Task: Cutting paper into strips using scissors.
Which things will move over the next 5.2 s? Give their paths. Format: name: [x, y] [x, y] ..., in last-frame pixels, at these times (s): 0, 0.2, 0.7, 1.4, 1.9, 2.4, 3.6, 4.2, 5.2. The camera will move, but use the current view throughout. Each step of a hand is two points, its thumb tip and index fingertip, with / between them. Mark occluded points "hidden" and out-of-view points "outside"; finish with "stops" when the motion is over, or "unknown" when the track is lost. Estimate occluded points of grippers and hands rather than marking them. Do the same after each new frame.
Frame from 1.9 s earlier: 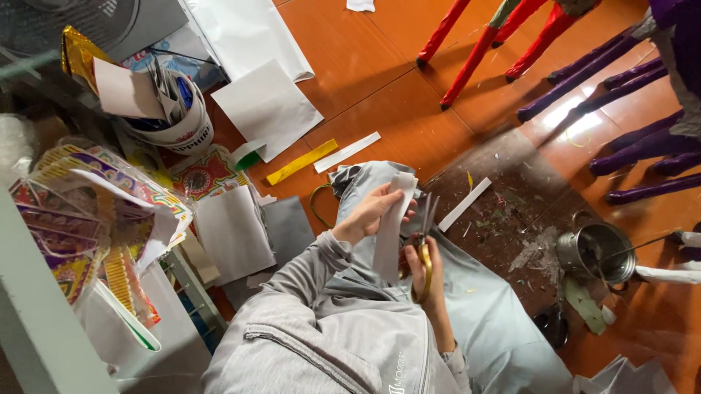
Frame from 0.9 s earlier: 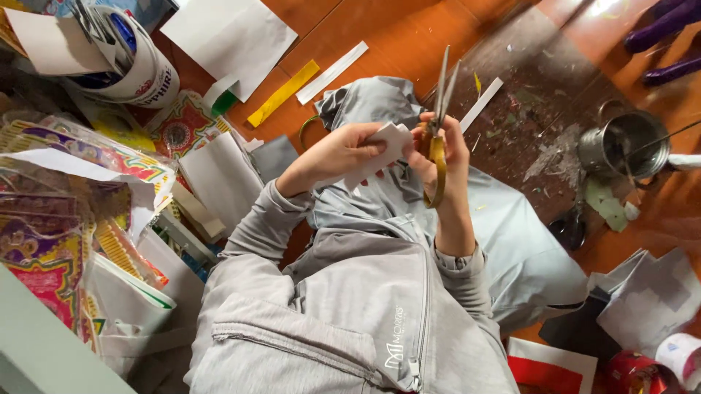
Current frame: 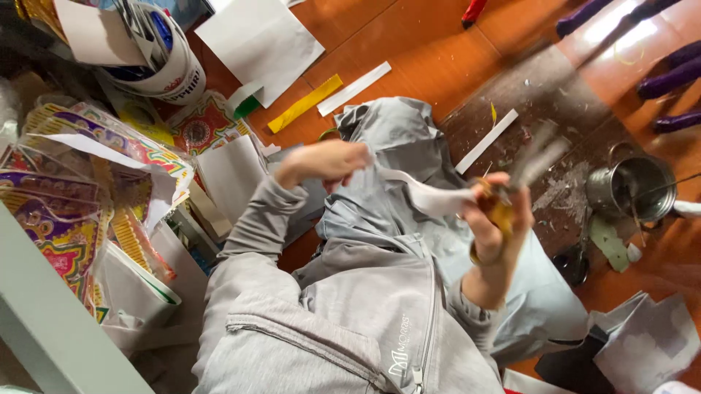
gold-handled scissors: [506, 199] [530, 218] [494, 210] [481, 214] [457, 216] [457, 214] [452, 207] [454, 202] [554, 221]
white paper strip: [436, 199] [454, 209] [450, 196] [431, 157] [426, 161] [417, 180] [436, 170] [436, 174] [466, 209]
white paper strip: [383, 173] [403, 187] [391, 202] stops
left hand: [365, 157]/[371, 162] [396, 188]/[396, 190] [452, 167]/[464, 156] [446, 134]/[470, 128] [436, 136]/[459, 132] [439, 159]/[445, 170] [441, 172]/[434, 178] [434, 176]/[435, 181] [417, 211]/[417, 218]
right hand: [467, 207]/[484, 180] [485, 221]/[509, 199] [475, 201]/[500, 186] [489, 235]/[466, 197] [462, 232]/[435, 202] [484, 238]/[425, 212] [490, 225]/[432, 196] [481, 218]/[433, 201] [517, 213]/[550, 204]

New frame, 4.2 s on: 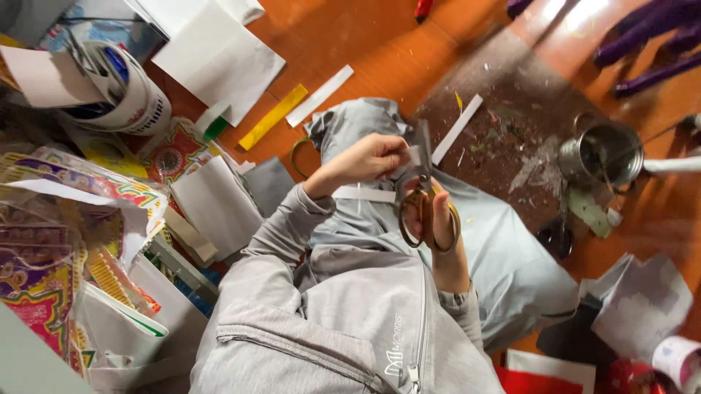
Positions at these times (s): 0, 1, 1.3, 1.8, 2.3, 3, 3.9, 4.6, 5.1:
gold-handled scissors: [425, 184] [524, 186] [504, 182] [400, 198] [404, 199] [400, 201] [397, 203] [400, 205] [407, 205]
white paper strip: [405, 160] [440, 189] [398, 128] [388, 106] [402, 124] [396, 130] [391, 121] [396, 155] [404, 157]
left hand: [404, 162]/[406, 166] [394, 199]/[396, 206] [399, 150]/[408, 153] [388, 100]/[404, 97] [401, 111]/[417, 111] [392, 114]/[408, 116] [384, 116]/[399, 122] [387, 113]/[399, 117] [396, 125]/[395, 127]
right hand: [452, 196]/[406, 187] [488, 185]/[518, 170] [480, 184]/[503, 168] [386, 212]/[393, 185] [387, 208]/[399, 182] [382, 204]/[394, 188] [383, 203]/[390, 190] [381, 213]/[395, 196] [391, 206]/[401, 193]

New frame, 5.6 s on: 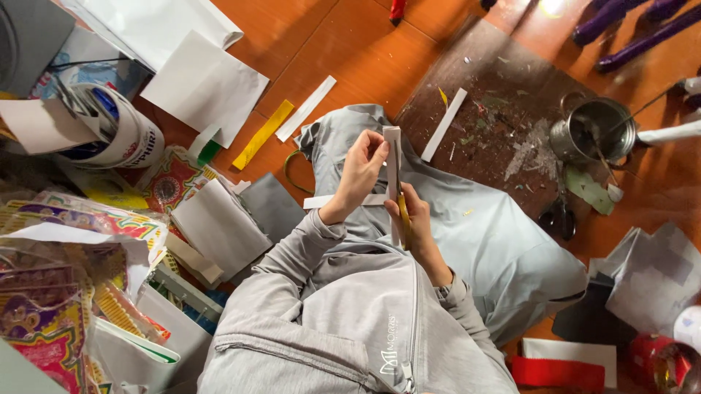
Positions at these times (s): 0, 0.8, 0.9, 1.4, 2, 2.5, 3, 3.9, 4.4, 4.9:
gold-handled scissors: [401, 199] [408, 192] [411, 194] [407, 196] [387, 193] [387, 193] [388, 196] [394, 194] [399, 197] [400, 201]
white paper strip: [393, 175] [407, 162] [408, 158] [407, 129] [364, 105] [361, 117] [365, 122] [384, 129] [390, 138] [395, 150]
left hand: [386, 143]/[386, 147] [405, 156]/[400, 153] [406, 162]/[403, 158] [393, 123]/[399, 128] [364, 102]/[378, 107] [357, 104]/[369, 111] [358, 101]/[372, 113] [376, 112]/[387, 125] [385, 115]/[385, 115] [387, 125]/[388, 126]
right hand: [385, 200]/[392, 188] [392, 188]/[396, 181] [396, 188]/[396, 180] [412, 197]/[396, 179] [375, 203]/[380, 181] [372, 200]/[381, 188] [375, 201]/[383, 192] [375, 203]/[386, 188] [382, 201]/[393, 189] [384, 197]/[392, 190]

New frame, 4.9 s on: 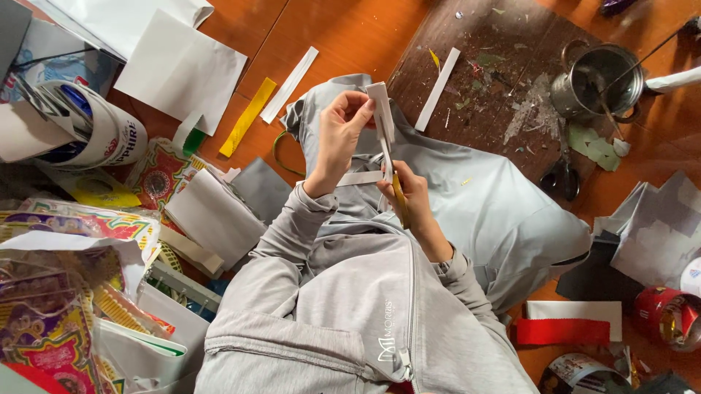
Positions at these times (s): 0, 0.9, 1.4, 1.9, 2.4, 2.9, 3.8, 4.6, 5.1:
gold-handled scissors: [394, 181] [401, 183] [433, 136] [423, 117] [419, 140] [416, 175] [412, 204] [429, 183] [456, 171]
white paper strip: [384, 126] [357, 119] [406, 159] [318, 55] [288, 85] stops
white paper strip: [357, 178] [357, 178] [357, 178] [357, 178] [357, 178] [335, 157] [382, 155] [400, 176] [411, 118]
left hand: [370, 102]/[372, 102] [338, 102]/[338, 99] [400, 154]/[402, 155] [296, 81]/[299, 69] [338, 123]/[334, 117] [362, 168]/[368, 150] [381, 165]/[383, 144] [396, 172]/[395, 176] [380, 161]/[386, 167]
right hand: [377, 178]/[385, 170] [388, 189]/[393, 164] [414, 150]/[423, 128] [401, 132]/[412, 113] [402, 145]/[411, 134] [405, 174]/[407, 160] [425, 205]/[393, 201] [411, 195]/[412, 177] [434, 175]/[449, 162]

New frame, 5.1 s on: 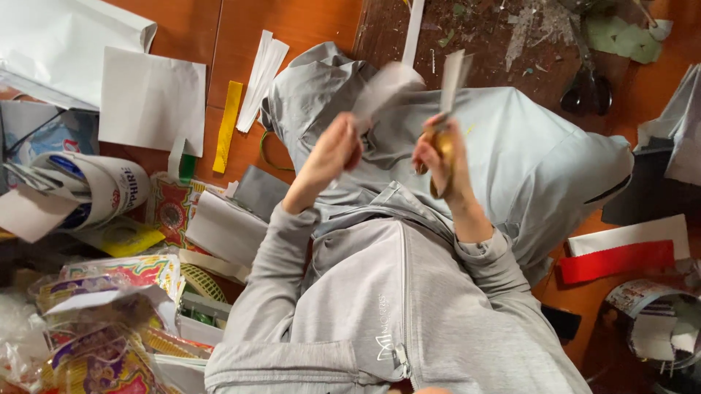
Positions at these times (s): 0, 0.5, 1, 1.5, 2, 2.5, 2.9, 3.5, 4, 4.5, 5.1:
gold-handled scissors: [444, 131] [381, 171] [380, 170] [380, 171] [380, 165] [383, 164] [384, 160] [390, 156] [392, 157] [401, 146] [375, 151]
white paper strip: [381, 90] [339, 91] [334, 85] [324, 78] [342, 110] [357, 132] [368, 153] [383, 154] [381, 152] [391, 107] [314, 78]
left hand: [364, 144]/[372, 147] [326, 73]/[344, 69] [322, 78]/[341, 81] [322, 83]/[337, 89] [326, 93]/[342, 96] [322, 87]/[338, 89] [325, 90]/[344, 94] [355, 99]/[356, 103] [361, 104]/[365, 108] [375, 124]/[380, 125] [310, 65]/[330, 75]
right hand: [421, 143]/[434, 124] [373, 192]/[370, 163] [369, 183]/[373, 169] [366, 185]/[371, 165] [368, 177]/[365, 159] [370, 175]/[368, 158] [379, 166]/[374, 155] [375, 162]/[378, 150] [376, 161]/[378, 152] [392, 142]/[388, 138] [374, 167]/[363, 146]

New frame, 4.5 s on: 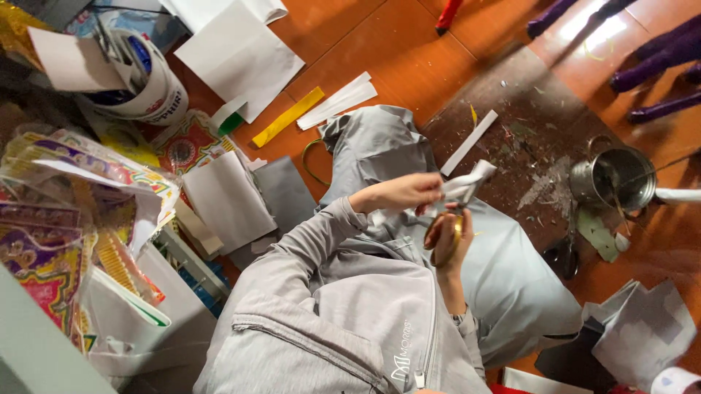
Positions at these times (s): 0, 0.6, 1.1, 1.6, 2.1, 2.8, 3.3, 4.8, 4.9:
gold-handled scissors: [451, 219] [426, 209] [425, 210] [426, 206] [425, 208] [424, 209] [427, 206] [437, 204] [437, 209]
white paper strip: [458, 186] [432, 128] [430, 121] [434, 121] [433, 139] [432, 135] [431, 159] [441, 191] [440, 193]
left hand: [438, 190]/[440, 193] [438, 118]/[444, 134] [439, 128]/[444, 137] [438, 127]/[445, 137] [434, 125]/[442, 139] [429, 119]/[436, 132] [432, 130]/[439, 142] [443, 158]/[442, 160] [441, 157]/[441, 158]
right hand: [449, 211]/[443, 206] [422, 221]/[414, 199] [416, 216]/[417, 198] [410, 210]/[420, 198] [411, 205]/[416, 200] [407, 210]/[414, 200] [411, 206]/[418, 197] [422, 206]/[428, 199] [422, 208]/[426, 202]

